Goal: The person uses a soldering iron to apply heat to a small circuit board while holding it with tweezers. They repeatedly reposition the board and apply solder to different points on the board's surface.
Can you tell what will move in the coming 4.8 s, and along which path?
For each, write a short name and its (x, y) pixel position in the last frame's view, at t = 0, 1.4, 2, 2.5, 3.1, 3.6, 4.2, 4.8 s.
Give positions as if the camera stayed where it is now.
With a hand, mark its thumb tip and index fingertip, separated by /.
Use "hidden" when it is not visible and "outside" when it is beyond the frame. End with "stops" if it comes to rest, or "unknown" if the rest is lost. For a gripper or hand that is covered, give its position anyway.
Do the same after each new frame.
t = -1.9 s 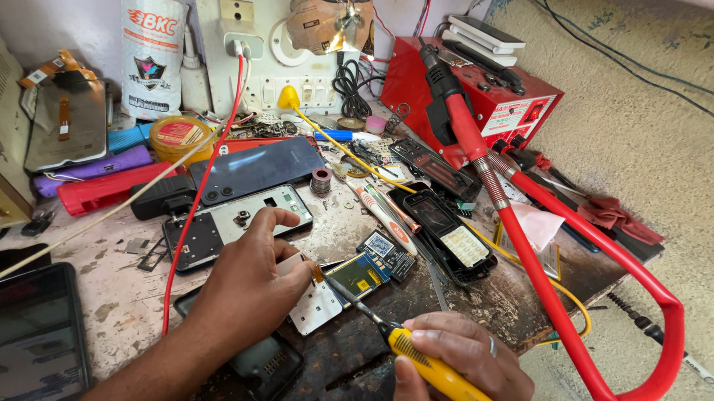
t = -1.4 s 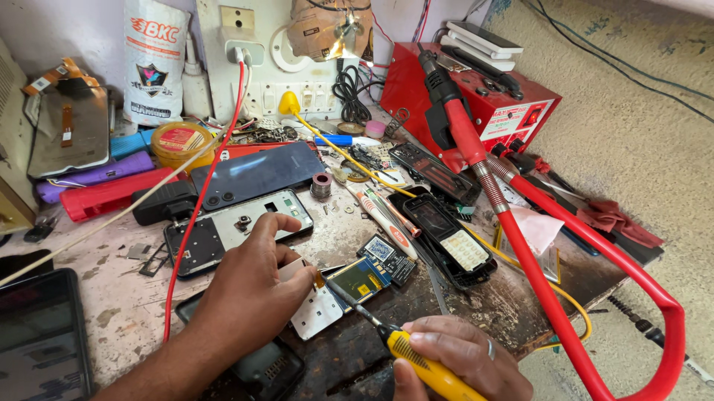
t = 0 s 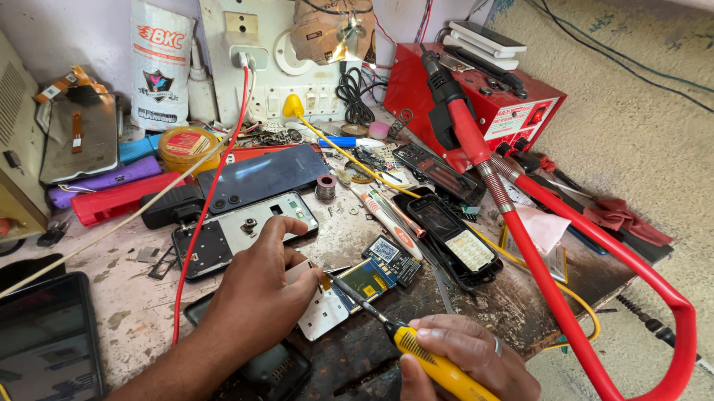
yellow soldering iron: (424, 354) (438, 258) (450, 245) (537, 163) (433, 108) (432, 119) stops
small white-backed LCD with orange ribbon: (299, 271) (350, 287) (318, 240) (314, 232) (313, 235) (329, 240) (336, 247) (345, 230)
left hand: (322, 272)/(301, 230) (365, 286)/(351, 245) (327, 242)/(313, 213) (319, 231)/(313, 218) (314, 229)/(318, 201) (330, 239)/(334, 224) (334, 260)/(337, 230) (340, 247)/(344, 224)
right hand: (410, 342)/(430, 331) (395, 265)/(421, 249) (431, 245)/(440, 225) (537, 140)/(526, 140) (408, 97)/(421, 93) (494, 52)/(493, 58) (445, 60)/(462, 58) (473, 72)/(507, 44)

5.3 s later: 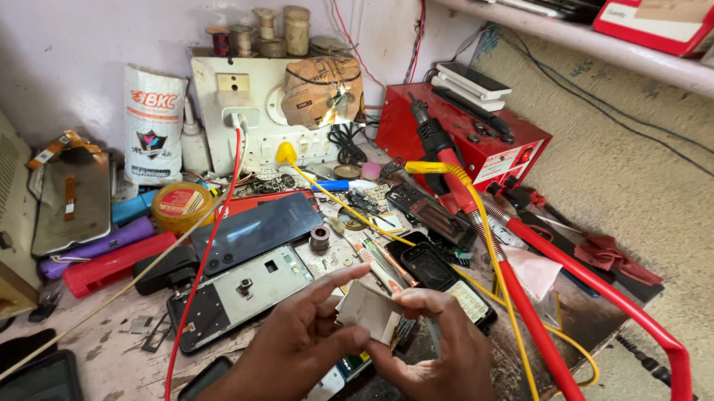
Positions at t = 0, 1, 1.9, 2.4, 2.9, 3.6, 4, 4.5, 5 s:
small white-backed LCD with orange ribbon: hidden hidden (362, 314) (386, 298) (389, 294) (348, 333) (348, 352) (352, 363) (354, 365)
small grey metal-backed LCD: (369, 312) (366, 308) (313, 275) (287, 260) (253, 264) (231, 278) stops
left hand: (363, 341)/(368, 270) (353, 322)/(349, 282) (367, 345)/(361, 293) (301, 276)/(274, 235) (276, 274)/(246, 228) (368, 338)/(374, 316) (363, 326)/(365, 327) (366, 325)/(367, 330) (374, 328)/(379, 329)
right hand: (369, 340)/(407, 299) (391, 344)/(425, 285) (401, 344)/(432, 268) (414, 332)/(450, 264) (414, 327)/(446, 268) (406, 318)/(395, 304) (387, 328)/(382, 326) (397, 306)/(386, 319) (396, 311)/(384, 326)

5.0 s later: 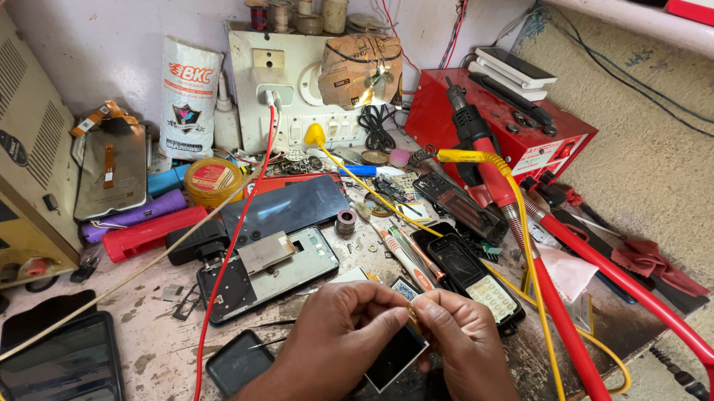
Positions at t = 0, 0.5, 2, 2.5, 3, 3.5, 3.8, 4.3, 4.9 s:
small white-backed LCD with orange ribbon: (394, 353) (388, 354) (361, 272) (371, 260) stops
small grey metal-backed LCD: (266, 253) (266, 253) (278, 257) (282, 256) (373, 293) (372, 288) (375, 294) (384, 291) (385, 286)
left hand: (405, 317)/(410, 318) (398, 308)/(401, 309) (284, 283)/(266, 249) (281, 276)/(273, 238) (366, 281)/(370, 275) (361, 292)/(368, 278) (366, 299)/(375, 281) (369, 291)/(371, 274) (382, 298)/(372, 289)
right hand: (426, 301)/(412, 315) (436, 304)/(412, 315) (409, 284)/(384, 272) (436, 271)/(422, 260) (395, 303)/(380, 267) (404, 293)/(408, 247) (403, 284)/(404, 249) (389, 301)/(388, 286) (410, 292)/(416, 282)

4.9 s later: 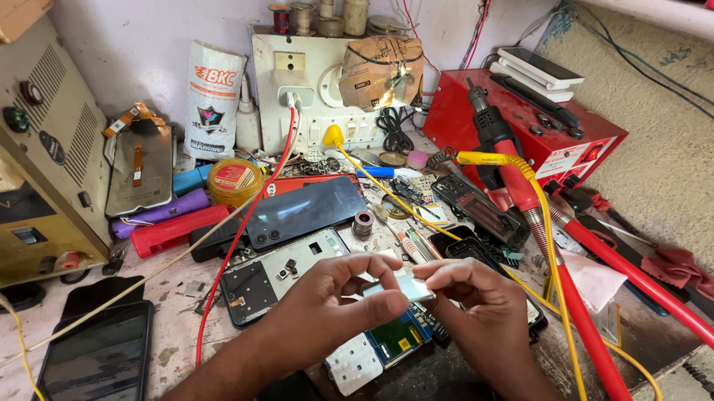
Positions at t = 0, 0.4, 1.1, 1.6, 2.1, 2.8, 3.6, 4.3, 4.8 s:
small grey metal-backed LCD: (399, 290) (385, 284) (378, 301) (375, 306) (372, 302) (373, 305) (373, 296) (371, 300) (346, 267)
left hand: (397, 302)/(387, 293) (395, 304)/(393, 261) (401, 302)/(394, 304) (391, 297)/(388, 310) (392, 303)/(388, 315) (394, 304)/(391, 314) (403, 308)/(400, 300) (396, 308)/(398, 297) (353, 277)/(350, 261)
right hand: (425, 297)/(432, 287) (435, 292)/(424, 278) (427, 298)/(428, 287) (426, 293)/(426, 283) (423, 295)/(425, 283) (417, 305)/(421, 281) (420, 324)/(420, 303) (417, 321)/(416, 304) (472, 191)/(494, 170)

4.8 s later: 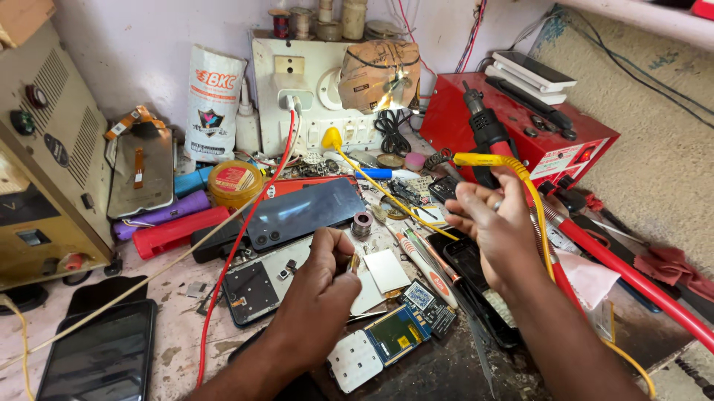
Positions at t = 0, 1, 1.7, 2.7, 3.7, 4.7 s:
yellow soldering iron: (471, 159) (460, 206) (499, 323) (474, 337) (466, 343) (465, 342)
small grey metal-backed LCD: (344, 265) (345, 284) stops
left hand: (351, 275)/(348, 259) (365, 276)/(370, 266) (359, 274)/(362, 265) (360, 275)/(362, 270) stops
right hand: (466, 191)/(488, 170) (453, 207)/(457, 198) (520, 324)/(529, 314) (482, 342)/(500, 329) (470, 347)/(490, 335) (473, 344)/(494, 335)

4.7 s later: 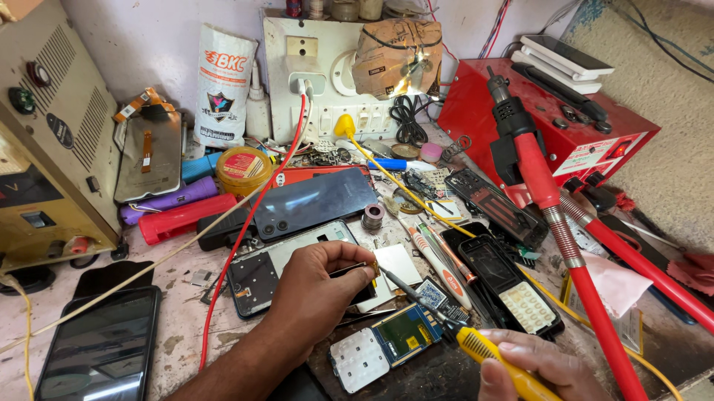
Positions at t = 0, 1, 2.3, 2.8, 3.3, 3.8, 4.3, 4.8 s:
yellow soldering iron: (485, 353) (489, 352) (575, 315) (593, 328) (593, 316) (591, 313) (495, 307) (509, 302)
small grey metal-backed LCD: (356, 282) (355, 282) (426, 377) (385, 359) (399, 353) (412, 346) (405, 370) (386, 372)
blue phone circuit board with white keypad pad: (382, 346) (382, 346) hidden (356, 306) (339, 313) stops
left hand: (371, 273)/(374, 267) (371, 273)/(374, 266) (439, 397)/(446, 378) (393, 359)/(398, 349) (426, 374)/(421, 323) (436, 375)/(425, 308) outside/(422, 348) outside/(390, 383)
right hand: (492, 353)/(516, 345) (496, 353)/(518, 343) (620, 332)/(608, 330) (627, 354)/(619, 337) (640, 322)/(606, 313) (628, 321)/(607, 306) (440, 344)/(476, 304) (501, 317)/(503, 279)

